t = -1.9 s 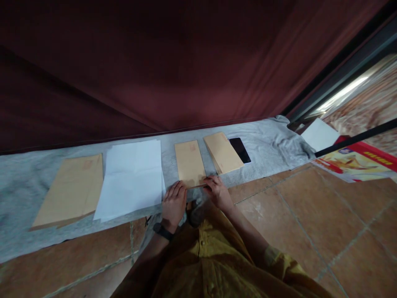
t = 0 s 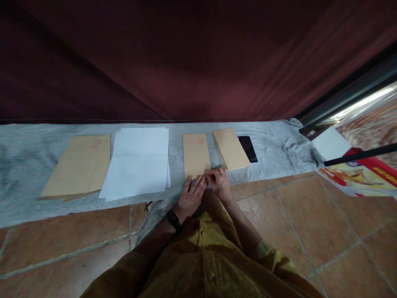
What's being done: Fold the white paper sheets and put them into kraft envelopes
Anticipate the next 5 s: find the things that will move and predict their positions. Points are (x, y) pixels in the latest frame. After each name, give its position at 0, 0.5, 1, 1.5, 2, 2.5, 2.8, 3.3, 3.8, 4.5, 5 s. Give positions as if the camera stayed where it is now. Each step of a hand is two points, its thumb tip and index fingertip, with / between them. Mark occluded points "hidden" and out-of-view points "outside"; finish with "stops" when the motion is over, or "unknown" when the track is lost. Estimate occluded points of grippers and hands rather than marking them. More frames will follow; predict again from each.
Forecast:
left hand: (200, 196)/(208, 182) (200, 196)/(207, 181) (201, 194)/(203, 179) (195, 193)/(201, 179) (195, 193)/(200, 179) (191, 193)/(196, 180) (191, 193)/(195, 180) (190, 193)/(194, 180) (189, 193)/(192, 178) (190, 175)/(183, 169) (194, 175)/(190, 177)
right hand: (209, 176)/(209, 176) (209, 176)/(209, 175) (211, 175)/(209, 174) (204, 187)/(199, 178) (202, 189)/(200, 177) (206, 188)/(205, 177) (210, 188)/(209, 176) (195, 194)/(195, 179) (202, 190)/(201, 177) (205, 189)/(204, 176) (204, 187)/(204, 175)

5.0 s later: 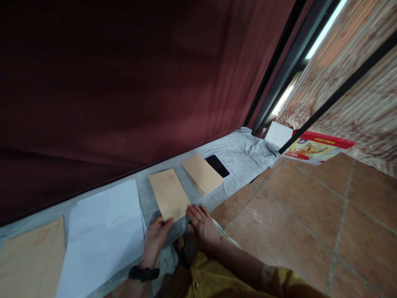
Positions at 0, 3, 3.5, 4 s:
kraft envelope: (169, 195) (191, 170) (201, 171) (200, 172)
left hand: (174, 218)/(170, 223) (198, 190)/(196, 194) (206, 184)/(203, 188) (204, 186)/(200, 189)
right hand: (189, 226)/(185, 212) (213, 177)/(211, 179) (223, 182)/(220, 179) (222, 182)/(220, 179)

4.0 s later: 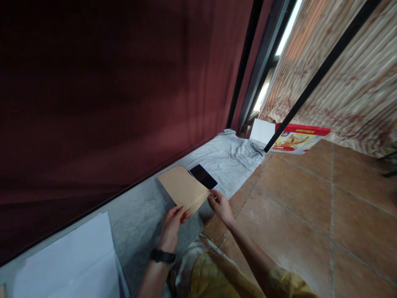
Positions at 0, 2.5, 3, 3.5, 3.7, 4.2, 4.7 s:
left hand: (189, 206)/(186, 209) (176, 197)/(174, 195) unknown
right hand: (210, 196)/(207, 191) (187, 171)/(188, 173) (184, 172)/(186, 174) (198, 179)/(195, 177) (215, 197)/(211, 194) (210, 201)/(206, 195) (207, 199)/(205, 195)

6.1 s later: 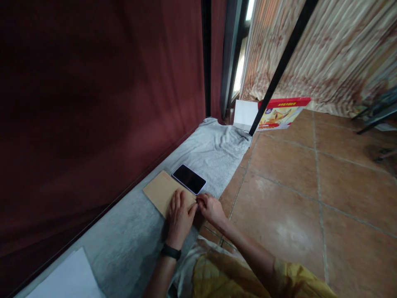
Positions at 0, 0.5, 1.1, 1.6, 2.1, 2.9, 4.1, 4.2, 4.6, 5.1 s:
left hand: (193, 204)/(185, 191) (175, 214)/(161, 206) (181, 211)/(171, 197) (189, 203)/(183, 191) (189, 206)/(181, 192) (192, 232)/(184, 217) (195, 228)/(191, 213) (195, 229)/(191, 213) (194, 229)/(191, 213) (188, 262)/(183, 240)
right hand: (200, 201)/(196, 199) (196, 199)/(195, 202) (197, 199)/(196, 200) (197, 200)/(197, 201) (198, 202)/(197, 201) (198, 201)/(198, 199) (199, 215)/(194, 204) (199, 215)/(194, 204) (197, 216)/(193, 205) (191, 235)/(182, 224)

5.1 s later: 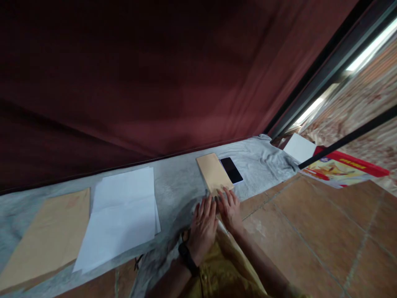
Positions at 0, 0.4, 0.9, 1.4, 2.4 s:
white paper sheet: (119, 215) (119, 215) (122, 214) (121, 216) (181, 198)
left hand: (213, 218)/(215, 202) (135, 235)/(125, 222) (97, 249)/(79, 245) (88, 257)/(86, 246) (160, 227)/(162, 212)
right hand: (220, 204)/(218, 193) (183, 220)/(176, 212) (162, 227)/(155, 226) (151, 228)/(149, 232) (209, 208)/(207, 205)

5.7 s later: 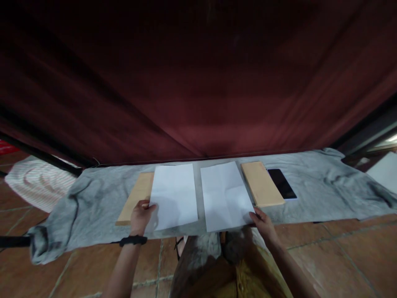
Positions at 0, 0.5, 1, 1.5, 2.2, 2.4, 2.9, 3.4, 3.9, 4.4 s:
right hand: (250, 213)/(247, 211) (247, 213)/(244, 212) (247, 213)/(243, 210) (253, 221)/(250, 210) (233, 200)/(232, 190) (235, 201)/(235, 189) (245, 221)/(243, 206) (252, 224)/(247, 212) (255, 221)/(251, 206) (245, 208)/(239, 204)

